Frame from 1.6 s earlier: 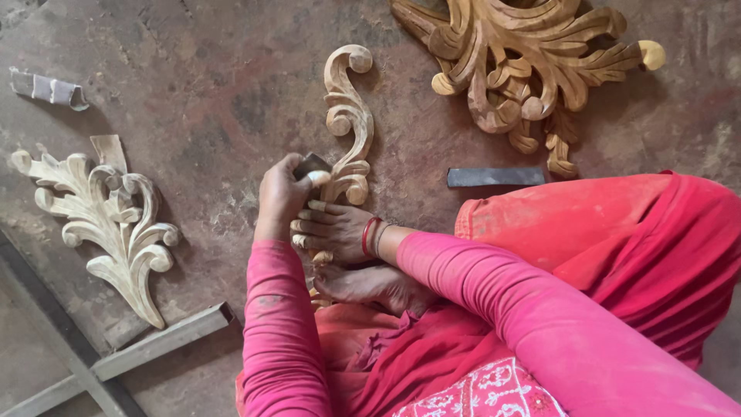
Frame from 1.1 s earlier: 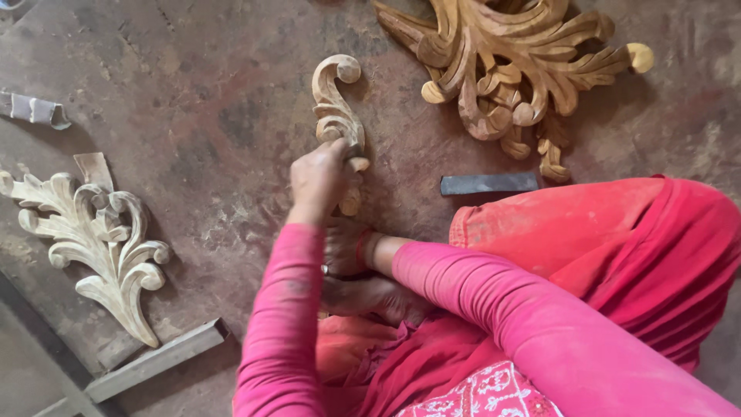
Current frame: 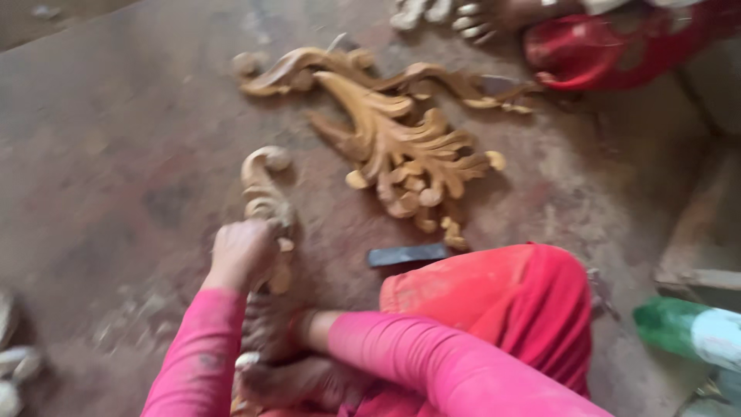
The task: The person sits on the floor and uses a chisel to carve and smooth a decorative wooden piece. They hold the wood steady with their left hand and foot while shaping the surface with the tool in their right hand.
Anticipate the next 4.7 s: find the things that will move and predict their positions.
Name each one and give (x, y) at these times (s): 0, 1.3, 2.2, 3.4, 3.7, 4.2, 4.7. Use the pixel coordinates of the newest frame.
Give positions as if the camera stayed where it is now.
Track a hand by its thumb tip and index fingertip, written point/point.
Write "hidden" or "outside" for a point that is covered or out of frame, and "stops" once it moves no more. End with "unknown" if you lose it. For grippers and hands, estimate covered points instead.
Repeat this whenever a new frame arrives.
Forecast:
long S-shaped carved wooden scroll: (269, 249) (293, 292) (267, 315) (274, 277) (277, 251) (271, 284) (268, 287)
small dark folded sandpaper piece: hidden (234, 288) (321, 305) hidden hidden hidden hidden
left hand: (277, 239)/(276, 238) (234, 290)/(230, 290) (270, 353)/(261, 343) (270, 319)/(252, 298) (269, 313)/(252, 290) (277, 331)/(252, 310) (275, 329)/(248, 309)
right hand: (260, 355)/(239, 344) (279, 376)/(252, 356) (337, 316)/(316, 290) (308, 322)/(285, 322) (305, 317)/(279, 325) (312, 311)/(285, 310) (306, 307)/(284, 297)

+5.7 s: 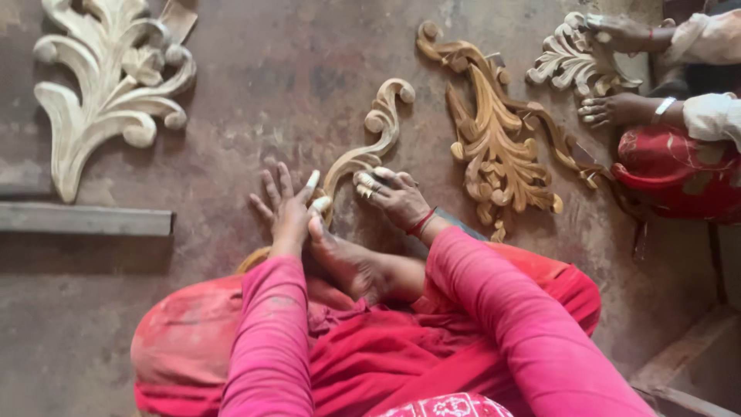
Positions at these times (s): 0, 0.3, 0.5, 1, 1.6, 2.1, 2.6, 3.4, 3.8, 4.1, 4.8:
long S-shaped carved wooden scroll: (340, 168) (344, 165) (344, 164) (341, 162) (339, 166) (342, 161) (341, 165) (340, 163) (341, 160) (342, 143) (335, 163)
small dark folded sandpaper piece: hidden hidden (372, 178) (371, 177) (369, 175) (379, 165) (380, 163) (382, 160) (384, 142) (389, 140) (386, 185)
left hand: (319, 199)/(311, 171) (321, 201)/(314, 173) (322, 203)/(315, 175) (317, 204)/(312, 172) (318, 203)/(310, 176) (316, 206)/(310, 178) (318, 207)/(310, 178) (322, 202)/(311, 174) (326, 201)/(315, 172) (317, 196)/(315, 170) (307, 185)/(303, 170)
right hand: (376, 194)/(360, 184) (388, 192)/(367, 182) (379, 195)/(376, 179) (359, 186)/(360, 171) (366, 184)/(363, 171) (379, 171)/(381, 161) (377, 160)/(381, 145) (382, 169)/(387, 149) (378, 150)/(393, 138) (381, 163)/(385, 147) (399, 181)/(408, 160)

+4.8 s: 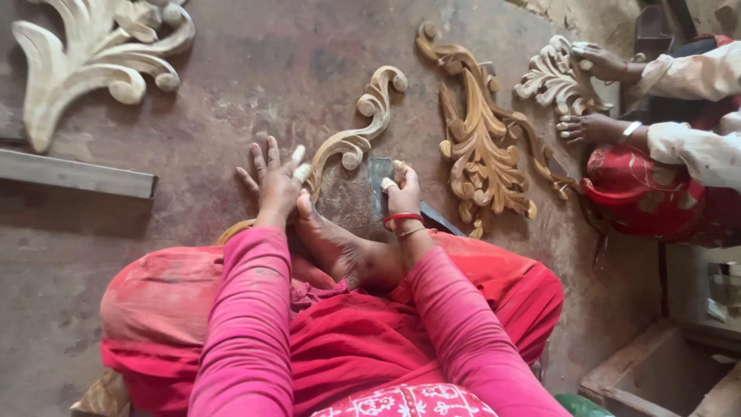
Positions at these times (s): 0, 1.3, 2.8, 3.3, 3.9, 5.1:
long S-shaped carved wooden scroll: (332, 145) (357, 147) (342, 141) (346, 142) (351, 158) (342, 185)
small dark folded sandpaper piece: (381, 174) (342, 148) (360, 136) (374, 139) (415, 192) (419, 302)
left hand: (302, 163)/(299, 147) (348, 153)/(334, 150) (329, 184)/(322, 151) (334, 182)/(325, 149) (323, 195)/(314, 164) (84, 375)/(78, 355)
right hand: (394, 172)/(406, 152) (380, 120)/(397, 98) (356, 144)/(362, 135) (364, 146)/(365, 133) (405, 206)/(425, 183) (429, 289)/(425, 266)

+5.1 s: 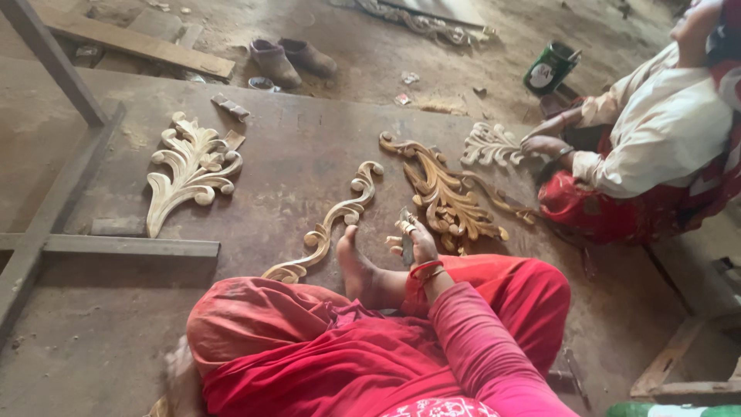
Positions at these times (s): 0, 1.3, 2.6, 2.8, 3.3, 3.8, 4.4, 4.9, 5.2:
long S-shaped carved wooden scroll: (332, 215) (332, 215) (365, 181) (362, 182) (357, 177) (358, 180) (358, 179) (358, 178) (362, 185)
small dark folded sandpaper piece: (408, 247) hidden hidden hidden hidden (370, 190) (364, 192) (366, 195) hidden
left hand: (195, 355)/(190, 347) (136, 364)/(126, 353) (355, 248)/(340, 227) (358, 242)/(340, 220) (356, 238)/(339, 217) (356, 238)/(340, 218) (356, 239)/(340, 218) (355, 239)/(340, 218) (358, 246)/(349, 227)
right hand: (407, 230)/(404, 224) (390, 239)/(385, 231) (368, 185)/(369, 178) (362, 190)/(360, 184) (359, 178)/(358, 180) (362, 196)/(371, 186) (354, 192)/(361, 188) (358, 204)/(364, 203) (357, 204)/(359, 203)

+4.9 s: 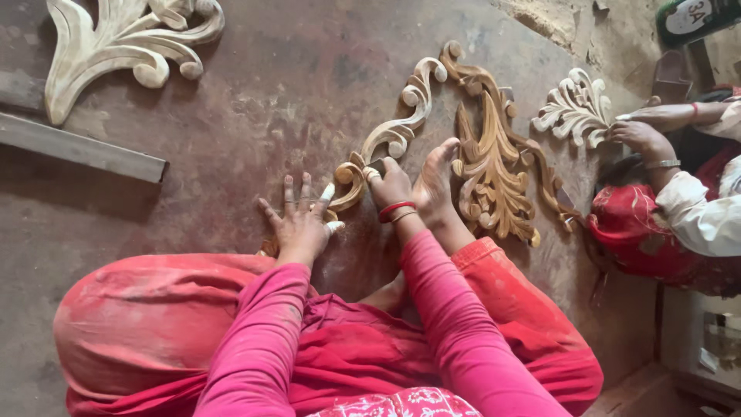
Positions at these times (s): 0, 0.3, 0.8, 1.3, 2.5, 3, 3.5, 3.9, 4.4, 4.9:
long S-shaped carved wooden scroll: (375, 138) (377, 151) (375, 141) (378, 156) (375, 154) (375, 157) (382, 146) (378, 141) (378, 141) (367, 137)
small dark folded sandpaper piece: (376, 167) hidden hidden hidden hidden (362, 174) (379, 161) (392, 151) (381, 163) (370, 194)
left hand: (339, 229)/(329, 191) (341, 243)/(338, 209) (338, 246)/(332, 214) (338, 247)/(333, 222) (339, 253)/(337, 220) (340, 251)/(337, 219) (340, 241)/(334, 212) (343, 236)/(339, 204) (345, 235)/(341, 202) (343, 232)/(334, 197)
right hand: (360, 178)/(369, 175) (360, 176)/(362, 173) (359, 172)/(361, 166) (361, 181)/(366, 176) (354, 187)/(361, 179) (357, 181)/(373, 174) (359, 175)/(372, 171) (378, 143)/(386, 137) (363, 159)/(377, 162) (364, 199)/(375, 187)

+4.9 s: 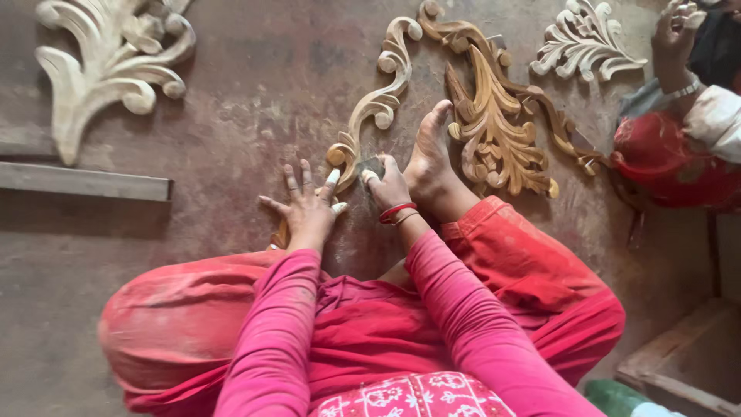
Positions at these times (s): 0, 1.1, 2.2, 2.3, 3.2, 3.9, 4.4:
long S-shaped carved wooden scroll: (361, 111) (371, 113) (375, 122) (374, 129) (375, 120) (372, 113) (372, 121)
small dark folded sandpaper piece: (372, 168) (358, 139) (361, 150) (369, 161) (365, 150) (374, 155) (368, 167)
left hand: (348, 208)/(336, 174) (349, 212)/(340, 177) (348, 222)/(340, 188) (348, 222)/(340, 191) (351, 221)/(341, 188) (351, 206)/(342, 173) (347, 208)/(330, 169)
right hand: (366, 173)/(377, 161) (354, 141)/(365, 133) (356, 160)/(366, 152) (353, 164)/(364, 155) (359, 159)/(372, 156) (358, 149)/(369, 151) (356, 171)/(368, 174)

